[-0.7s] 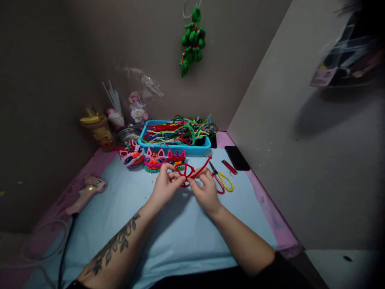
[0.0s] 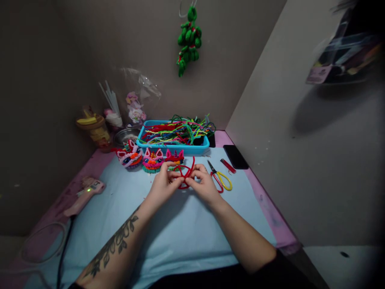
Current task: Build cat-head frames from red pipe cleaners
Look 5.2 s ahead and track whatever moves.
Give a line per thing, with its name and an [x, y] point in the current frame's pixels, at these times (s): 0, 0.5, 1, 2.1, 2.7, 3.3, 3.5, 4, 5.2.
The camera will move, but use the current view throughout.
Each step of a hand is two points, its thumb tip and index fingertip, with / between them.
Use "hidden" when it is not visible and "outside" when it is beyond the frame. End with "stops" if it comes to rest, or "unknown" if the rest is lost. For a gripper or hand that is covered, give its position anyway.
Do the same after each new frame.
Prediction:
red pipe cleaner frame: [184, 177] [187, 172] [186, 171] [181, 168] [181, 169] [181, 173] [182, 174] [182, 176] [181, 171]
left hand: [184, 178]/[176, 167] [185, 177]/[180, 166] [182, 172]/[180, 168] [177, 168]/[169, 162] [179, 170]/[171, 168] [182, 173]/[171, 165] [183, 175]/[174, 166] [183, 177]/[174, 169] [180, 174]/[172, 166]
right hand: [187, 178]/[190, 182] [191, 175]/[194, 179] [189, 177]/[188, 177] [191, 172]/[190, 171] [184, 177]/[185, 180] [202, 167]/[202, 163] [203, 169]/[200, 165] [201, 176]/[198, 176] [185, 182]/[187, 173]

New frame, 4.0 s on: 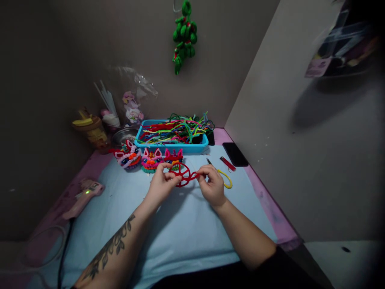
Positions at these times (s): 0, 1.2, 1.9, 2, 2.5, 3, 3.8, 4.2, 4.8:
left hand: [182, 176]/[173, 168] [179, 173]/[171, 166] [178, 170]/[168, 166] [174, 167]/[163, 165] [182, 173]/[173, 167] [185, 176]/[176, 169] [183, 177]/[178, 169] [183, 176]/[177, 169] [187, 179]/[178, 170]
right hand: [200, 174]/[197, 175] [184, 181]/[186, 172] [183, 183]/[188, 169] [181, 189]/[179, 181] [191, 177]/[188, 175] [191, 176]/[188, 178] [190, 177]/[187, 179] [187, 177]/[186, 181] [189, 177]/[192, 179]

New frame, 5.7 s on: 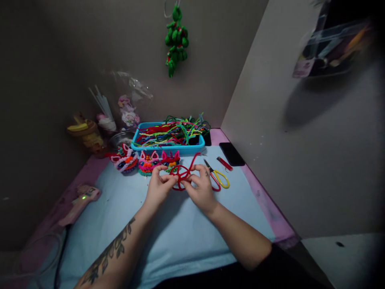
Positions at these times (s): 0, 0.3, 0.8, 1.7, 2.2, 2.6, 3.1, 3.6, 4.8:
red pipe cleaner frame: [179, 177] [180, 175] [180, 174] [180, 175] [183, 173] [181, 174] [180, 173] [179, 174] [176, 185]
left hand: [178, 175]/[168, 169] [178, 177]/[170, 169] [178, 177]/[170, 168] [177, 177]/[172, 167] [184, 181]/[174, 167] [183, 181]/[174, 167] [181, 177]/[170, 165] [180, 178]/[172, 166] [176, 191]/[177, 184]

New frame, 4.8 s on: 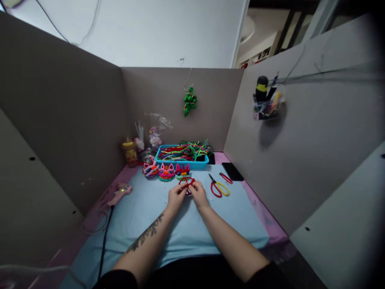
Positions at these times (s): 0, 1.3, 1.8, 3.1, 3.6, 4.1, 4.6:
left hand: [188, 188]/[188, 184] [181, 183]/[181, 180] [180, 182]/[181, 178] [184, 185]/[184, 177] [188, 189]/[183, 176] stops

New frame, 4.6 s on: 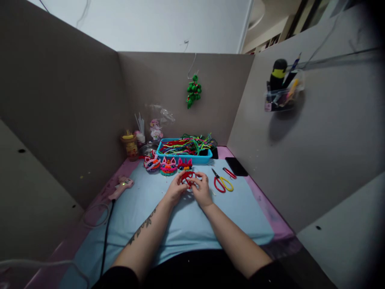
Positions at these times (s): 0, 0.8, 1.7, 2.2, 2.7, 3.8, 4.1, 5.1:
left hand: [190, 187]/[188, 172] [186, 176]/[185, 173] stops

